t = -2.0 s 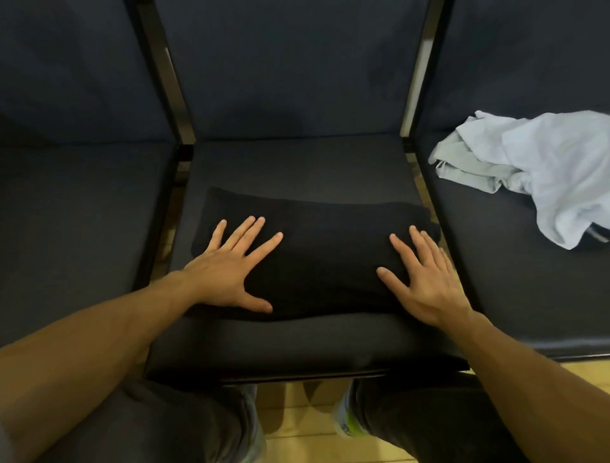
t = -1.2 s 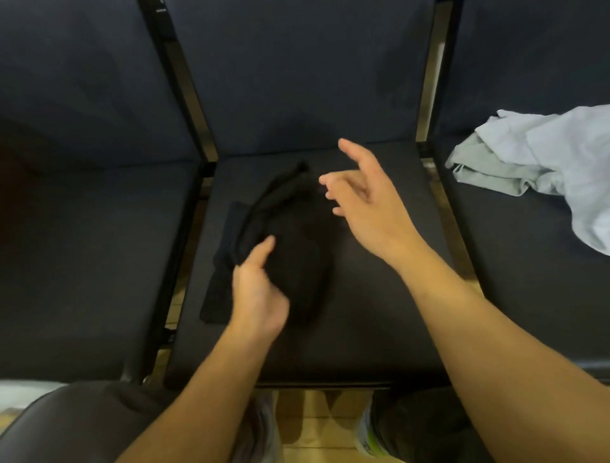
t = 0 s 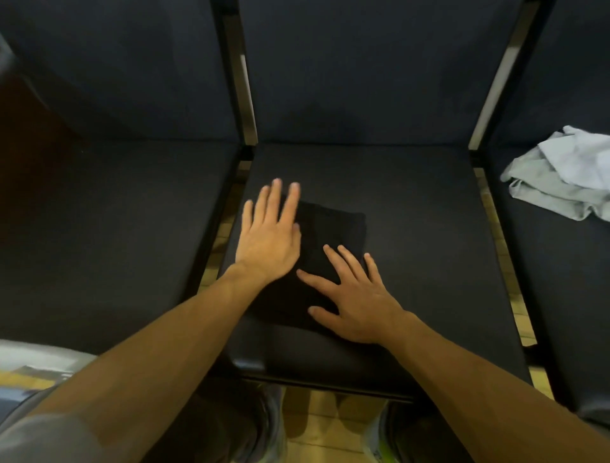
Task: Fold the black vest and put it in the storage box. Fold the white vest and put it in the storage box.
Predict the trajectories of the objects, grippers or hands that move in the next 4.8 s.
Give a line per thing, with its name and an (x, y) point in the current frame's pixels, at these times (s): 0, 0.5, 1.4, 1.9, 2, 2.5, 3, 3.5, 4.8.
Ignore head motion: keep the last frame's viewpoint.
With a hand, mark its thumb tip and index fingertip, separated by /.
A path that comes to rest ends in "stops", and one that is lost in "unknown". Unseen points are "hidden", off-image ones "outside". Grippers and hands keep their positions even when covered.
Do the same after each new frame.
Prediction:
black vest: (310, 260) (304, 264) outside outside outside (71, 462) outside (87, 449) hidden
left hand: (297, 224)/(290, 184) (253, 200)/(241, 187) outside/(73, 251) outside outside outside outside outside/(57, 453) outside/(583, 160)
right hand: (310, 305)/(298, 266) (350, 249)/(376, 253) unknown

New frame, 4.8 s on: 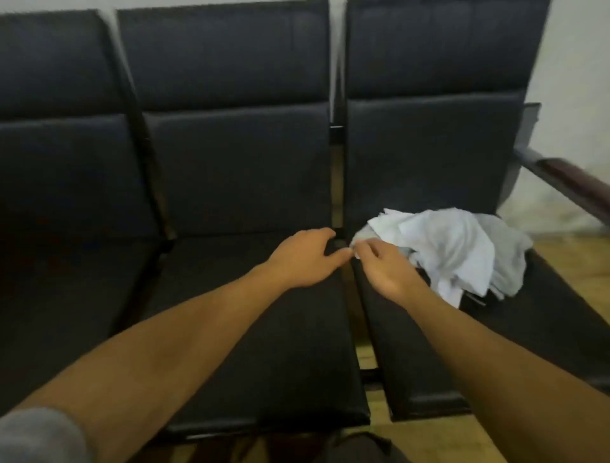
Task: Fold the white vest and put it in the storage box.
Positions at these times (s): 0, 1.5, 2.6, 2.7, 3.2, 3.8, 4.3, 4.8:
white vest: (446, 246) outside outside outside (54, 377) (47, 370) (60, 333) (68, 315)
left hand: (353, 251)/(335, 236) outside outside outside (147, 179)/(157, 184) (50, 17)/(108, 77) outside/(35, 60) (33, 155)/(58, 191)
right hand: (358, 240)/(352, 249) outside (182, 118)/(172, 124) (241, 145)/(228, 152) (3, 45)/(66, 59) (171, 303)/(198, 374) (203, 196)/(203, 212) (193, 147)/(211, 150)

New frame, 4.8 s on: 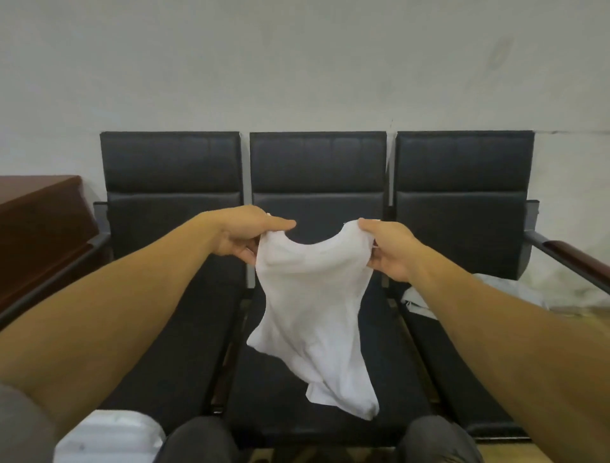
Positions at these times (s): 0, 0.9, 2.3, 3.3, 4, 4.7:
white vest: (315, 305) (319, 213) (322, 343) (331, 368) (328, 370) (327, 358)
left hand: (295, 227)/(288, 244) (274, 161)/(278, 155) (281, 367)/(268, 353) (302, 308)/(290, 303) (294, 353)/(284, 345) (268, 309)/(273, 305)
right hand: (356, 225)/(356, 226) (385, 159)/(383, 158) (358, 364)/(363, 347) (362, 313)/(368, 315) (362, 337)/(376, 339) (370, 327)/(371, 317)

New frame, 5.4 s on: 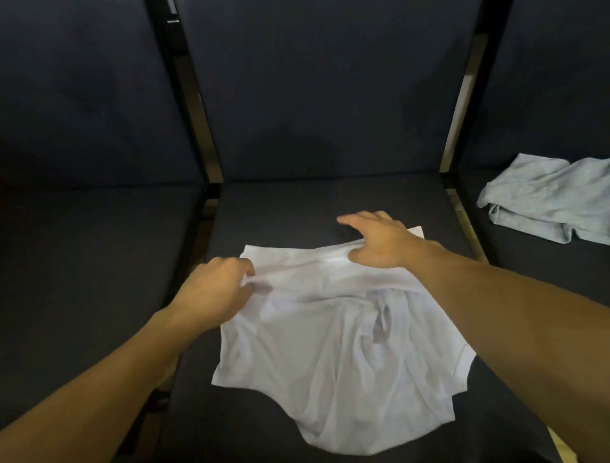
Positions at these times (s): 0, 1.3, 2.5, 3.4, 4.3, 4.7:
white vest: (343, 334) (336, 295) (344, 318) (331, 289) (362, 296) (335, 302)
left hand: (255, 280)/(254, 271) (297, 325)/(284, 268) (326, 317)/(319, 323) (298, 403)/(273, 379) (338, 363)/(330, 283) (256, 380)/(275, 359)
right hand: (353, 251)/(338, 223) (412, 299)/(412, 264) (404, 328)/(403, 331) (387, 323)/(389, 295) (350, 357)/(354, 373) (442, 335)/(430, 338)

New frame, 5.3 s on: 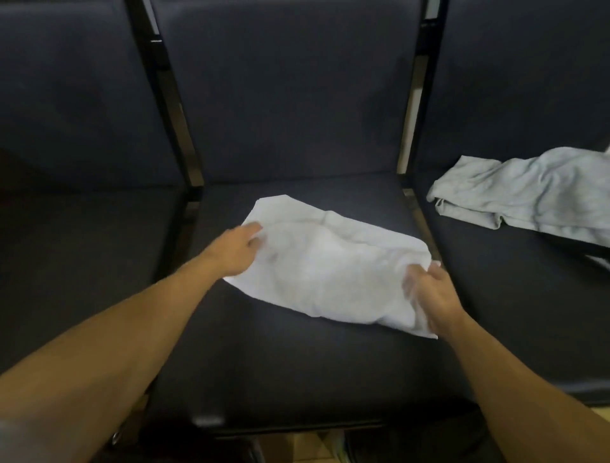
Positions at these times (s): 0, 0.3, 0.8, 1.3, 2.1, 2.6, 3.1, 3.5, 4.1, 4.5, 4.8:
white vest: (332, 267) (313, 298) (308, 299) (298, 296) (301, 293) (311, 284) (261, 288) (243, 304) (248, 297) (248, 297) (257, 306)
left hand: (256, 238)/(263, 238) (240, 307)/(231, 314) (214, 272)/(210, 279) (210, 281)/(195, 277) (243, 272)/(239, 257) (314, 352)/(309, 269) (249, 253)/(253, 247) (231, 295)/(204, 266) (257, 298)/(250, 274) (224, 287)/(187, 268) (177, 268)/(167, 259)
right hand: (412, 272)/(404, 271) (382, 249)/(385, 261) (394, 240)/(398, 255) (385, 231)/(391, 201) (355, 255)/(355, 238) (384, 260)/(404, 235) (290, 222)/(276, 220) (254, 311)/(247, 278) (243, 318)/(255, 268) (275, 283)/(311, 257) (285, 296)/(306, 288)

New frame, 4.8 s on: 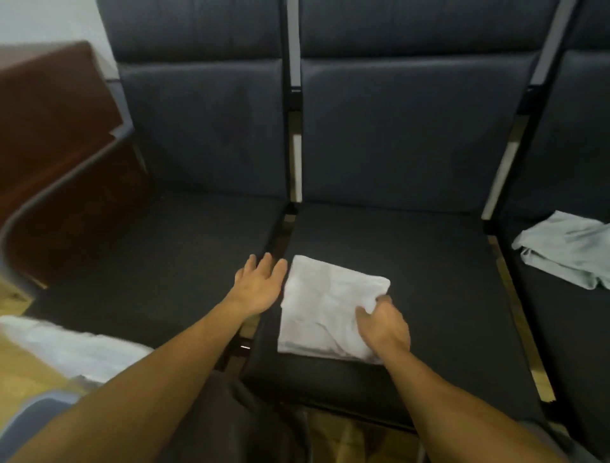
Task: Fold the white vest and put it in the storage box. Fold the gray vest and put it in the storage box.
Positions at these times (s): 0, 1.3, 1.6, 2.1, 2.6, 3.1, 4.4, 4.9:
white vest: (332, 308) outside outside outside outside outside hidden hidden
gray vest: (567, 248) hidden hidden hidden hidden hidden outside outside
left hand: (283, 260)/(272, 252) outside outside outside outside/(83, 455) outside/(5, 351) (579, 261)/(568, 264) outside
right hand: (359, 305)/(377, 303) outside/(23, 455) outside/(97, 439) outside/(99, 454) outside/(105, 446) outside outside outside

